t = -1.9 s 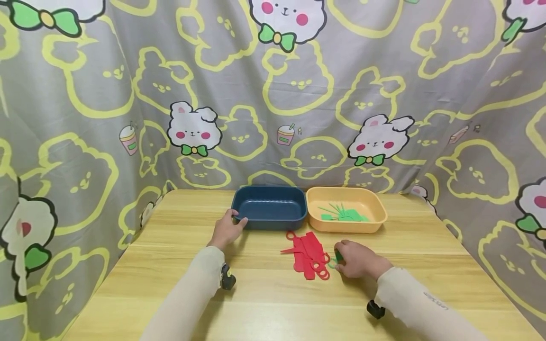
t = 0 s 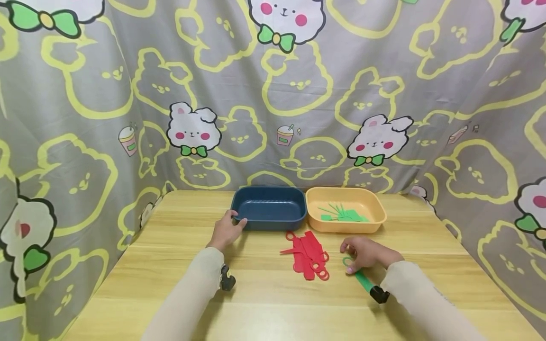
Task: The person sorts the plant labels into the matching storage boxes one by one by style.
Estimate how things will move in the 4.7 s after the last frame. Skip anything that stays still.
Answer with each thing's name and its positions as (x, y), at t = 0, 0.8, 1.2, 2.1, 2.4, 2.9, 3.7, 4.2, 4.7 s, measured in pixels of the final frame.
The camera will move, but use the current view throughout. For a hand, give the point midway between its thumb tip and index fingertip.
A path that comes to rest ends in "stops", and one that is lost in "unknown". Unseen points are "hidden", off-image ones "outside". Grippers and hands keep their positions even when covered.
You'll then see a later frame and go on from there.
green ring-top plant label: (362, 278) (347, 274) (346, 261) (343, 237) (343, 231) (343, 225) (345, 215) (346, 208) (350, 214)
right hand: (345, 265) (347, 263) (346, 244) (353, 220) (356, 215) (359, 210) (364, 203) stops

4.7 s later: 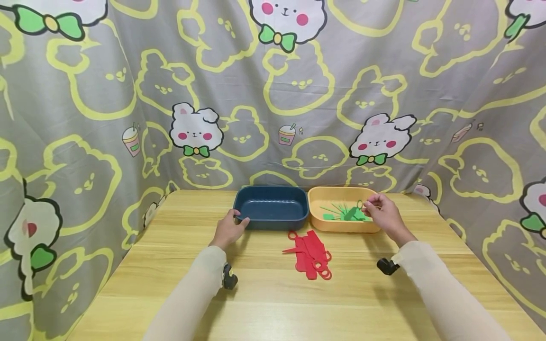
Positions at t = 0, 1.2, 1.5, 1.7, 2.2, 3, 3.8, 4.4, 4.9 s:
red ring-top plant label: (317, 243) (316, 243) (315, 243) (313, 243) (308, 235) (304, 226) (303, 216) (302, 211) (299, 207)
right hand: (369, 203) (321, 245) (318, 248) (319, 249) (317, 241) (314, 233) (312, 226) (310, 222) (308, 219)

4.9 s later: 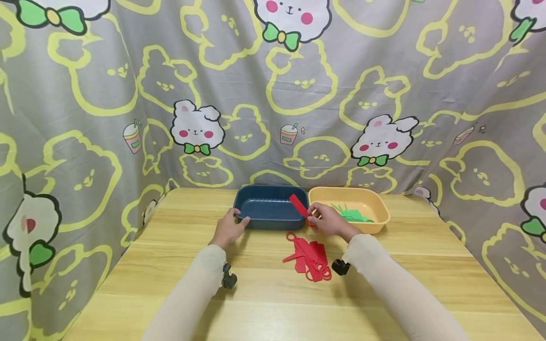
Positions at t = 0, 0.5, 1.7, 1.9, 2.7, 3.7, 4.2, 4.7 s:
red ring-top plant label: (300, 207) (281, 214) stops
red ring-top plant label: hidden hidden (311, 244) (312, 245) (311, 237) (309, 229) (307, 225) (306, 222)
right hand: (309, 219) (307, 210) (311, 247) (313, 244) (314, 237) (311, 229) (310, 225) (308, 223)

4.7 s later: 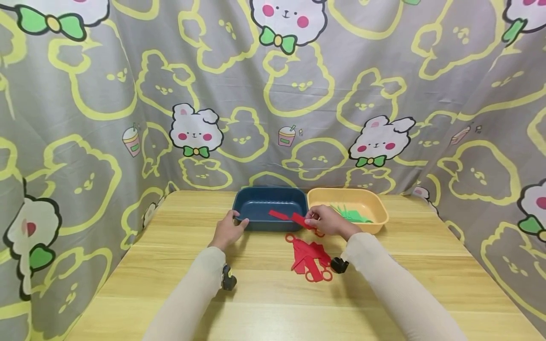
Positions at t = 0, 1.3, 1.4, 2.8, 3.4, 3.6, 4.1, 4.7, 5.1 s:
red ring-top plant label: (305, 223) (289, 214) stops
red ring-top plant label: hidden hidden hidden (314, 251) (311, 246) (310, 242) (308, 231) (307, 226) (306, 223)
right hand: (307, 224) (304, 207) (304, 210) (309, 253) (311, 248) (309, 244) (308, 233) (307, 228) (306, 224)

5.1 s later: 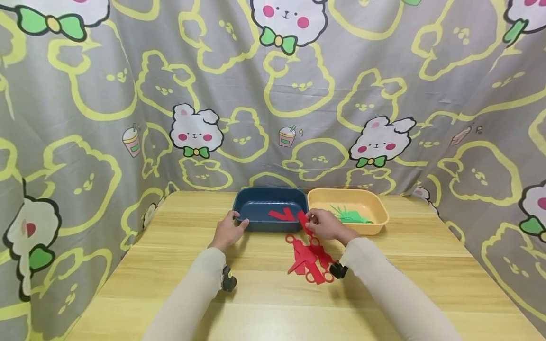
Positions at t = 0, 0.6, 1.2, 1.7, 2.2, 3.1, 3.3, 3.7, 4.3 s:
red ring-top plant label: (306, 224) (304, 221) (303, 215) (301, 211) (299, 208) (292, 215) stops
right hand: (306, 225) (305, 220) (305, 215) (303, 211) (300, 207) (304, 237) (305, 246) (306, 256) (309, 250)

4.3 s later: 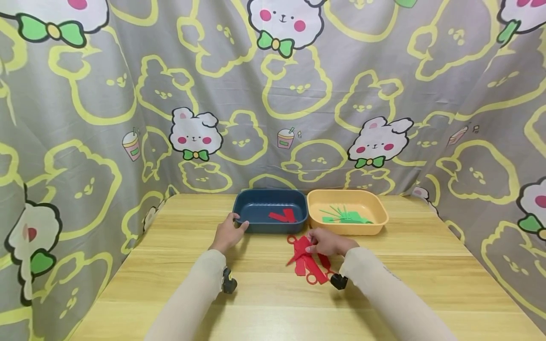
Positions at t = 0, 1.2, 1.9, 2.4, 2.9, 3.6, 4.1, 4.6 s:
red T-shaped plant label: (300, 251) (297, 234) (296, 224) (296, 222) (292, 220) (292, 216) (283, 216) (283, 216)
right hand: (308, 251) (308, 237) (306, 230) (304, 227) (302, 225) (302, 219) (301, 215) (306, 230)

